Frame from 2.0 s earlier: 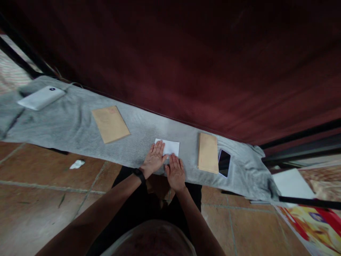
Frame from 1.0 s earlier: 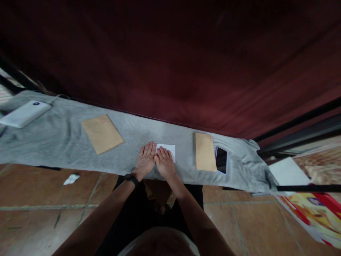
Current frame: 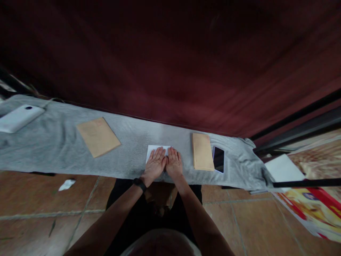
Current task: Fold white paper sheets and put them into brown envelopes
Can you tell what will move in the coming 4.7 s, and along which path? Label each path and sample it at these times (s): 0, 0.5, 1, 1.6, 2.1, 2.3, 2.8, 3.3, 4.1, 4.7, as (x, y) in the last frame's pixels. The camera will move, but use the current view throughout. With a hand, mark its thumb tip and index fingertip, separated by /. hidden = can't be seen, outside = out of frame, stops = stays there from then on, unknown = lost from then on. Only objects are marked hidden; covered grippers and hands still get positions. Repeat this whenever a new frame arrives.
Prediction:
left hand: (164, 159)/(164, 150) (155, 159)/(153, 148) (152, 160)/(154, 150) (151, 161)/(149, 150) (155, 166)/(156, 155) (163, 172)/(165, 161) (161, 174)/(160, 161) stops
right hand: (167, 158)/(169, 149) (167, 158)/(169, 149) (155, 159)/(156, 150) (166, 161)/(169, 151) (168, 164)/(171, 155) (168, 164)/(171, 155) (165, 167)/(166, 158) (164, 163)/(164, 155) (162, 166)/(162, 159) (159, 157)/(162, 148)

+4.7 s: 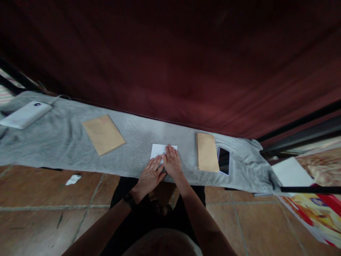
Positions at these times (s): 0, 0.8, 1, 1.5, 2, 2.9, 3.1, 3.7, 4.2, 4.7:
left hand: (164, 173)/(165, 162) (167, 158)/(165, 148) (166, 158)/(164, 147) (159, 158)/(157, 147) (159, 158)/(156, 148) (156, 155)/(152, 147) (155, 156)/(152, 147) (159, 157)/(154, 151) (159, 158)/(161, 152) (166, 153)/(168, 146)
right hand: (163, 157)/(166, 147) (171, 162)/(175, 152) (172, 162)/(175, 152) (173, 163)/(176, 153) (170, 168)/(173, 158) (169, 171)/(173, 161) (170, 171)/(173, 160) (172, 160)/(167, 158) (177, 164)/(178, 156) (167, 164)/(168, 155)

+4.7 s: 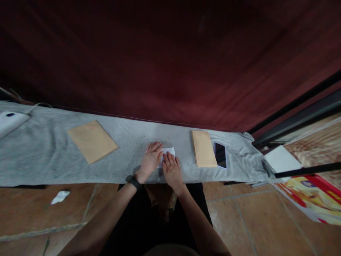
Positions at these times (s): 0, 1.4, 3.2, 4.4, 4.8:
folded white paper: (162, 157) (161, 158) (166, 150) (163, 164) (163, 164)
brown envelope: (93, 142) (93, 142) (93, 142) (93, 144) (128, 155)
left hand: (162, 153)/(164, 146) (162, 166)/(159, 153) (150, 153)/(144, 146) (101, 162)/(109, 156) (143, 173)/(147, 169)
right hand: (164, 165)/(164, 155) (170, 161)/(172, 152) unknown

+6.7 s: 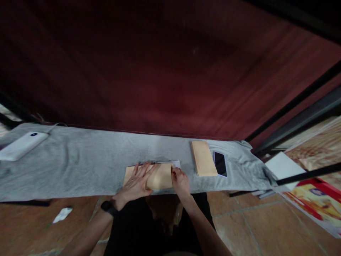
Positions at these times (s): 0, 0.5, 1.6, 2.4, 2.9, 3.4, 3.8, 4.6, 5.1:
folded white paper: (173, 165) (173, 165) (173, 165) (170, 172) (171, 171) (170, 175) (171, 179) (168, 175) (172, 174)
brown envelope: (149, 177) (147, 179) (155, 192) (135, 186) (130, 186) (130, 187) (131, 188) (143, 186) (145, 183)
left hand: (151, 189)/(155, 166) (151, 190)/(157, 169) (148, 201)/(163, 183) (134, 193)/(135, 172) (130, 195)/(129, 174) (131, 195)/(130, 174) (133, 195)/(132, 174) (145, 194)/(146, 172) (146, 191)/(150, 170)
right hand: (173, 174)/(170, 174) (164, 176)/(162, 174) unknown

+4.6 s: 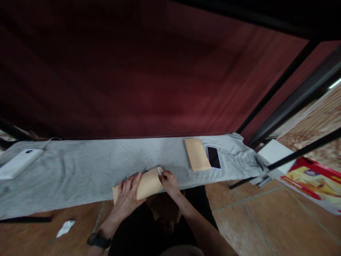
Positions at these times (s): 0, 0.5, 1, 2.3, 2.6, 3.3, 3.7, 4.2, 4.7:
folded white paper: (159, 172) (162, 171) (170, 168) hidden hidden hidden hidden hidden hidden
brown envelope: (139, 186) (140, 184) (147, 167) (151, 159) (153, 162) stops
left hand: (142, 195)/(140, 173) (143, 191)/(144, 171) (142, 180)/(130, 175) (152, 173)/(150, 167) unknown
right hand: (160, 176)/(158, 179) (162, 176)/(163, 171) (165, 172)/(165, 173) (171, 170)/(170, 166) (166, 175)/(161, 169) (163, 176)/(158, 171) (164, 177)/(159, 171) (164, 180)/(160, 173) (164, 176)/(160, 173)

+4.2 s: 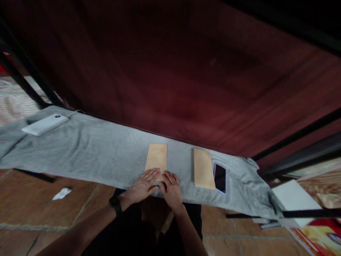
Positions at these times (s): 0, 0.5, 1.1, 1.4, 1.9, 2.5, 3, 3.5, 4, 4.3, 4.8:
brown envelope: (156, 162) (156, 162) (156, 162) (155, 162) (158, 159) (165, 163) stops
left hand: (158, 187)/(161, 175) (151, 178)/(154, 175) (148, 175)/(150, 173) (146, 175)/(144, 171) (152, 173)/(149, 176) (165, 178)/(168, 176) (162, 186)/(167, 178) (164, 181)/(168, 178) (171, 157)/(175, 151) (172, 153)/(175, 147) (172, 169)/(177, 163)
right hand: (163, 184)/(161, 175) (164, 179)/(161, 175) (163, 187)/(162, 178) (164, 187)/(163, 178) (160, 183)/(162, 174) (162, 180)/(159, 180) (167, 190)/(166, 179) (164, 192)/(165, 180) (164, 191)/(165, 179) (165, 191)/(165, 178) (169, 190)/(166, 180)

